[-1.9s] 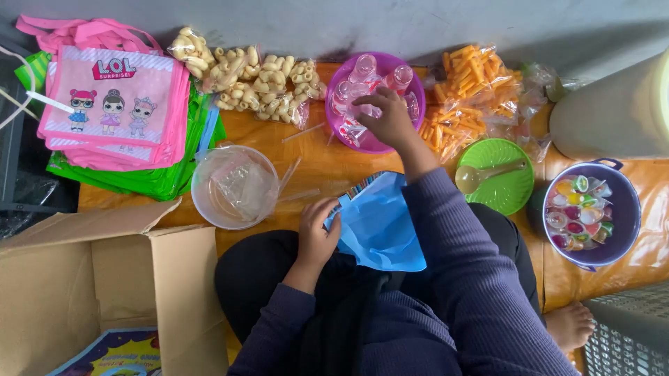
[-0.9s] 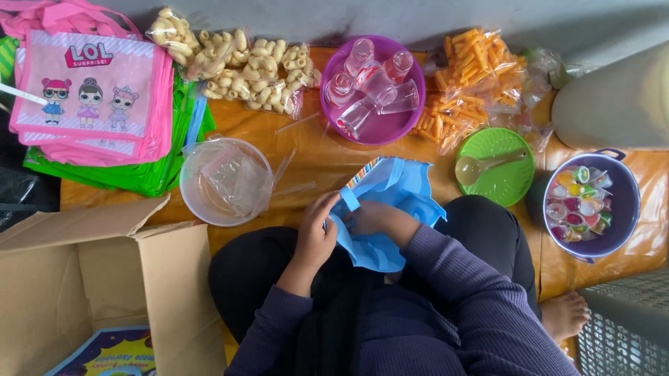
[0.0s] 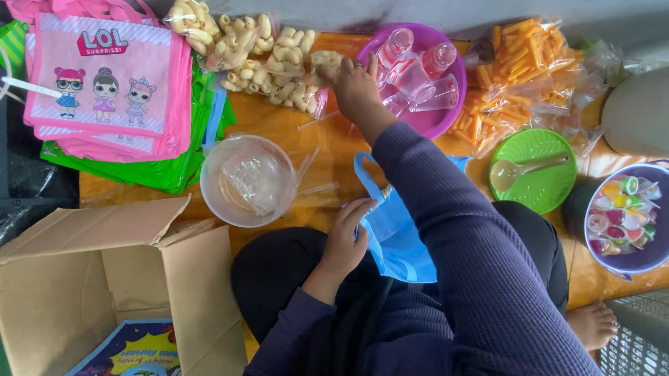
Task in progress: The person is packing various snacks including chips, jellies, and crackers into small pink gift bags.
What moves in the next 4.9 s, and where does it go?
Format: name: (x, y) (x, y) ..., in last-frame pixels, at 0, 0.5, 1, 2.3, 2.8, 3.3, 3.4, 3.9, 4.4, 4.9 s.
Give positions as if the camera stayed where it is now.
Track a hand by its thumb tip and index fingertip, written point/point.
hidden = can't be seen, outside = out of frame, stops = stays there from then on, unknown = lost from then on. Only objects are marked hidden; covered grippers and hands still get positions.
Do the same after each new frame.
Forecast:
blue Spider-Man gift bag: (399, 235) (409, 219) (415, 218) (404, 218) (406, 218) (420, 224) (418, 227) (406, 242) outside (140, 356)
packet of pale macaroni snacks: (324, 68) (397, 220) (425, 202) (425, 202) (425, 202) (425, 202) (425, 202) hidden hidden hidden
clear packet of jelly cups: (580, 136) (580, 136) (580, 136) (575, 124) (580, 121) hidden hidden hidden hidden hidden
left hand: (361, 223)/(377, 201) (354, 223)/(364, 193) (363, 225)/(368, 194) (358, 223)/(362, 193) (362, 221)/(364, 194) (379, 234)/(375, 213) (398, 254)/(388, 228) (365, 260)/(389, 243) outside outside/(98, 369)
right hand: (357, 90)/(324, 67) (443, 262)/(415, 220) (451, 158)/(470, 121) (540, 130)/(583, 116) (578, 120)/(581, 119) (448, 270)/(433, 241) (451, 237)/(442, 242) (445, 222)/(444, 205) outside (183, 361)/(179, 357)

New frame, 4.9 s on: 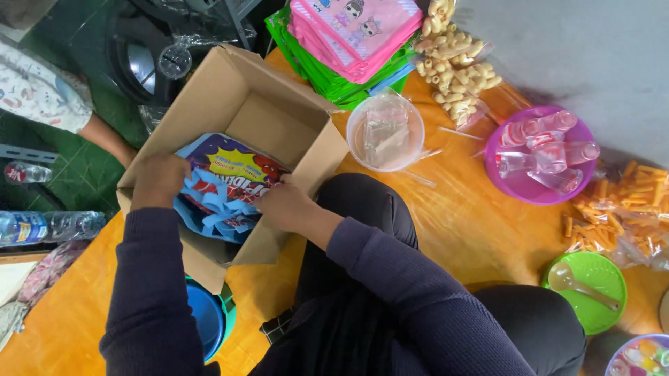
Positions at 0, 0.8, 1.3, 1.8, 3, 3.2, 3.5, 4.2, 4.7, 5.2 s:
blue Spider-Man gift bag: (228, 188) (211, 167) (214, 157) stops
pink LOL gift bag: (353, 19) (353, 19) (353, 19) outside (494, 252) (470, 261) (462, 262) (473, 255) (485, 247) (486, 223)
left hand: (179, 175)/(187, 175) (250, 169)/(247, 167) (363, 49)/(356, 36) (346, 40)/(353, 40) (471, 245)/(481, 223) (467, 243)/(469, 226) (433, 236)/(452, 213) (435, 246)/(464, 236) (441, 225)/(469, 222) (450, 244)/(476, 210)
right hand: (263, 211)/(263, 206) (292, 218)/(279, 208) (384, 198)/(376, 192) (433, 222)/(426, 217) (472, 276)/(469, 275) (418, 297)/(415, 291) (431, 278)/(428, 273) (447, 245)/(444, 234) (445, 239)/(448, 218) (503, 173)/(495, 157)

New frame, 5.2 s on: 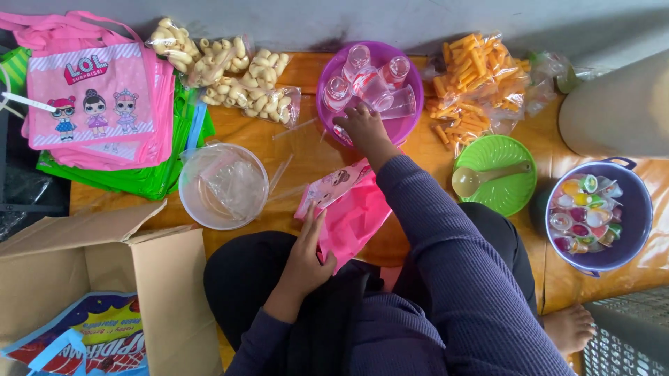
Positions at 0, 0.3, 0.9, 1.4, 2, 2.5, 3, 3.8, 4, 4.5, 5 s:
pink LOL gift bag: (347, 209) (352, 208) (340, 215) (315, 221) (334, 225) (341, 213) (340, 217) (340, 207) (340, 206) (343, 211) (353, 221)
sealed clear water cup: (352, 118) (358, 116) (329, 206) hidden hidden (326, 212) (326, 212) (326, 212) (326, 212) (326, 212) hidden
packet of pale macaroni snacks: (274, 104) (274, 104) (274, 104) (271, 105) (320, 194) (357, 207) (357, 207) (357, 207) (357, 207) (357, 207) hidden
packet of orange snack sticks: (470, 61) (470, 61) (470, 61) (470, 61) (470, 61) (477, 64) (394, 173) (349, 222) stops
clear packet of jelly cups: (537, 96) (537, 96) (537, 96) (537, 96) (537, 96) (537, 96) (537, 96) (536, 94) (523, 97) (427, 169) (350, 200)
left hand: (331, 252)/(326, 209) (332, 251)/(313, 204) (324, 248)/(298, 204) (312, 238)/(280, 202) (308, 238)/(277, 198) (311, 237)/(282, 199) (314, 233)/(286, 195) (309, 231)/(278, 194) (312, 227)/(283, 191) (310, 234)/(283, 196) (354, 253)/(356, 234)
right hand: (353, 129)/(336, 122) (352, 139)/(362, 93) (316, 217)/(327, 216) (270, 148)/(261, 123) (339, 205)/(321, 190) (472, 88)/(511, 79) (439, 161)/(437, 154) (529, 100)/(555, 95) (506, 112)/(509, 117) (438, 185)/(439, 179) (360, 179)/(356, 172)

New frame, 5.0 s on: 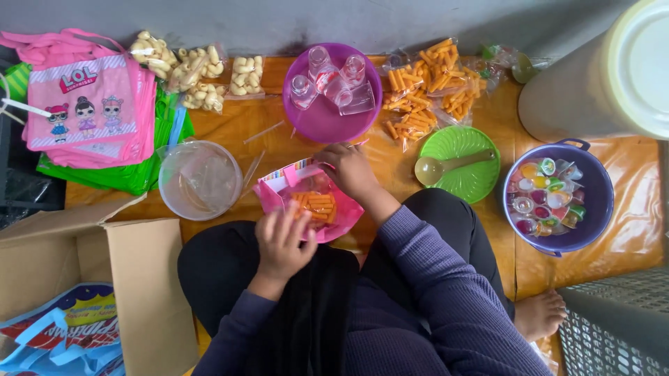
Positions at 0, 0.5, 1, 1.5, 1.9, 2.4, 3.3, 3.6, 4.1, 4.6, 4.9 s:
pink LOL gift bag: (308, 202) (311, 209) (321, 218) (325, 224) (306, 240) (47, 310) (98, 284) (89, 295) (62, 296) stops
pink LOL gift bag: (84, 104) (84, 104) (84, 104) (84, 104) (84, 104) (84, 104) (84, 104) (84, 104) (84, 104) (61, 108) (246, 156)
left hand: (310, 232)/(310, 213) (306, 241)/(311, 239) (308, 245)/(309, 243) (306, 253)/(308, 233) (264, 273)/(267, 275) outside (111, 276)/(116, 255) (102, 269)/(92, 270) (119, 126)/(93, 115) (81, 128)/(84, 125) (189, 214)/(200, 204)
right hand: (320, 165)/(317, 160) (314, 217)/(313, 213) (327, 242)/(322, 238) (328, 255)/(324, 249) (347, 284)/(331, 275) (53, 306)/(20, 312) (176, 311)/(153, 306) (171, 312)/(161, 311) (188, 279)/(180, 280) (292, 213)/(289, 208) (320, 194)/(343, 153)

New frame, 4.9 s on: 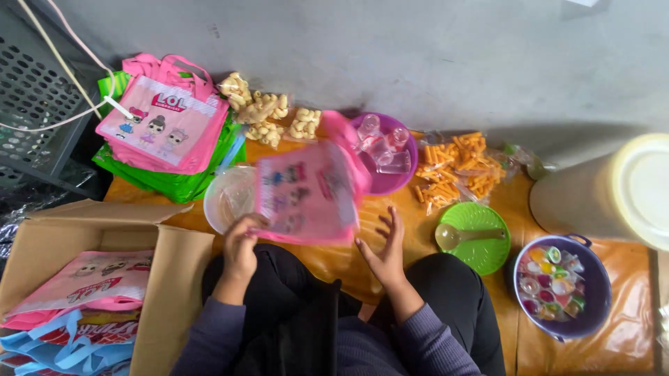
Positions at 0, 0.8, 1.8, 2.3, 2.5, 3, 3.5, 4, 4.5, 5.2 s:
pink LOL gift bag: (308, 193) (354, 256) (346, 264) (345, 260) (336, 251) (351, 273) (351, 265) (354, 271) (355, 258) (344, 241)
left hand: (254, 232)/(264, 225) (324, 264)/(325, 261) (316, 263)/(312, 265) (311, 263)/(311, 263) (286, 251)/(286, 245) (311, 269)/(316, 271) (317, 268)/(325, 252) (314, 274)/(327, 248) (308, 247)/(314, 222) (320, 253)/(334, 233)
right hand: (366, 239)/(393, 209) (375, 261)/(372, 259) (368, 271)/(369, 266) (341, 281)/(343, 282) (351, 294)/(353, 293) (350, 281)/(349, 269) (352, 283)/(355, 275) (341, 254)/(343, 248) (338, 265)/(339, 255) (357, 138)/(364, 125)

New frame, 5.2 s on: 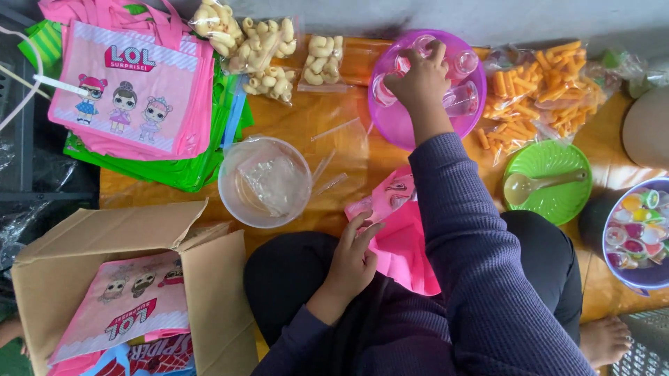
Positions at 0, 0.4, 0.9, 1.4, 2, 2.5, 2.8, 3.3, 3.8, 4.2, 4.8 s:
pink LOL gift bag: (397, 235) (411, 242) (421, 234) (401, 243) (397, 237) (405, 232) (412, 227) stops
sealed clear water cup: (426, 84) (432, 103) (384, 225) (365, 226) stops
packet of pale macaroni snacks: (323, 61) (323, 61) (323, 61) (323, 61) (348, 101) (398, 224) (410, 211) stops
packet of orange snack sticks: (506, 136) (506, 136) (506, 136) (506, 136) (506, 136) (506, 136) (506, 136) (474, 143) (471, 204) (411, 224) (411, 224)
left hand: (367, 247)/(383, 225) (366, 248)/(381, 220) (358, 247)/(366, 210) (356, 244)/(362, 209) (360, 242)/(359, 207) (356, 242)/(354, 203) (361, 245)/(365, 205) (368, 240)/(366, 201) (364, 238)/(361, 201) (363, 236)/(358, 199) (365, 232)/(361, 199)
right hand: (393, 79)/(400, 56) (420, 102)/(448, 61) (383, 231)/(382, 201) (363, 163)/(350, 146) (357, 93)/(354, 89) (419, 255)/(414, 243) (503, 169)/(499, 156) (459, 166)/(484, 140) (522, 197)/(513, 184) (544, 136)/(555, 112) (589, 128)/(578, 130)

